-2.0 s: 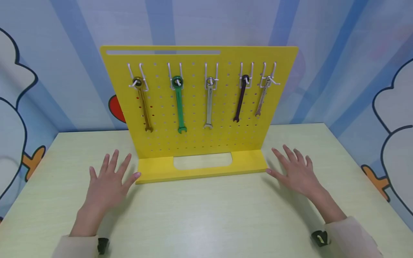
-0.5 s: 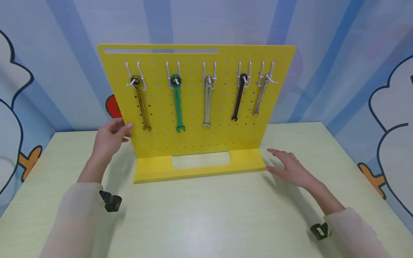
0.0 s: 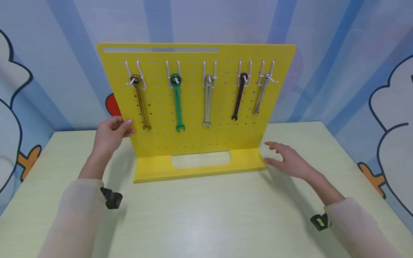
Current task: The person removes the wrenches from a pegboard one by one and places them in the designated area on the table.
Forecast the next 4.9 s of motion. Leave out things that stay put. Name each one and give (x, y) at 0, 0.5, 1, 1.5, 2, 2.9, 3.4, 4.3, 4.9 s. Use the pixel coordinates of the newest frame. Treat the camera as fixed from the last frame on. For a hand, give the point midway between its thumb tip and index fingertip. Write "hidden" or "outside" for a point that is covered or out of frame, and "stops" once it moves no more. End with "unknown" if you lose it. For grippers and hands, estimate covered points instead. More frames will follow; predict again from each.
small silver wrench: (261, 95) (261, 95) (261, 95) (261, 95) (261, 96) (265, 101) (270, 104) (269, 110) (256, 126)
right hand: (260, 149) (260, 129) (259, 110) (258, 100) (255, 99) (261, 102) (264, 105) (265, 111) (252, 125)

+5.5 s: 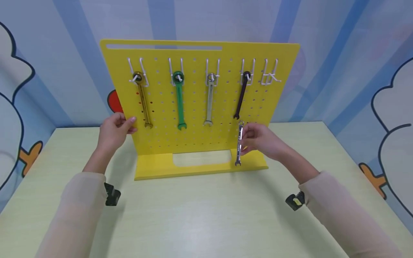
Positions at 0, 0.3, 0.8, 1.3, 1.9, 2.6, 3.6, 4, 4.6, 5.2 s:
small silver wrench: (239, 143) (227, 153) (204, 172) (185, 184) (166, 196) (160, 201) (156, 202) stops
right hand: (237, 140) (226, 148) (204, 164) (185, 175) (168, 186) (163, 191) (164, 189) (166, 187) (170, 183) (176, 175)

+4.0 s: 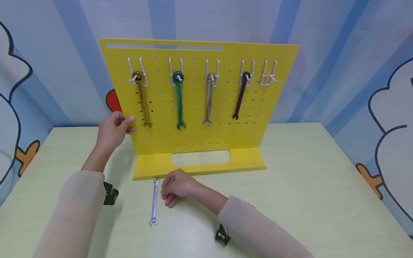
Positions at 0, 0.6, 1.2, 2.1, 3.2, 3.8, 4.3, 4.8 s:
right hand: (164, 187) (168, 183) (175, 175) (191, 158) (222, 130) (238, 112) (241, 103) (240, 102)

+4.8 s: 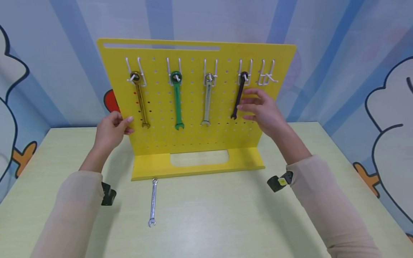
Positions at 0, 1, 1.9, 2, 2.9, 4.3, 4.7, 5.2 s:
purple wrench: (239, 95) (238, 98) (240, 102) (240, 102) (242, 106) (242, 108) (241, 110) (233, 119)
right hand: (238, 102) (236, 101) (237, 101) (238, 101) (239, 103) (240, 105) (238, 107) (230, 115)

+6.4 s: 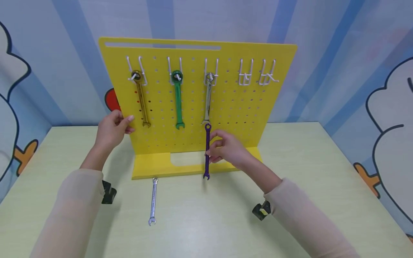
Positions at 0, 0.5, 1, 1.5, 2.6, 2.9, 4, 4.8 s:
purple wrench: (207, 151) (194, 168) (181, 183) (173, 194) (167, 203) stops
right hand: (207, 145) (195, 160) (182, 174) (174, 184) (170, 192) (170, 191) (173, 188) (179, 176)

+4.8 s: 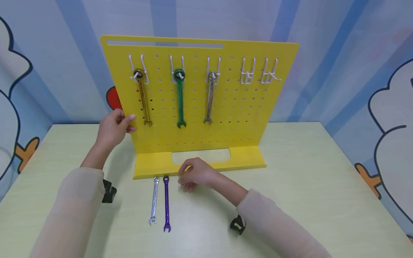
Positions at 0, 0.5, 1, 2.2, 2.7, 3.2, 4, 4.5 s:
right hand: (181, 175) (189, 155) (194, 143) (214, 109) (212, 106) stops

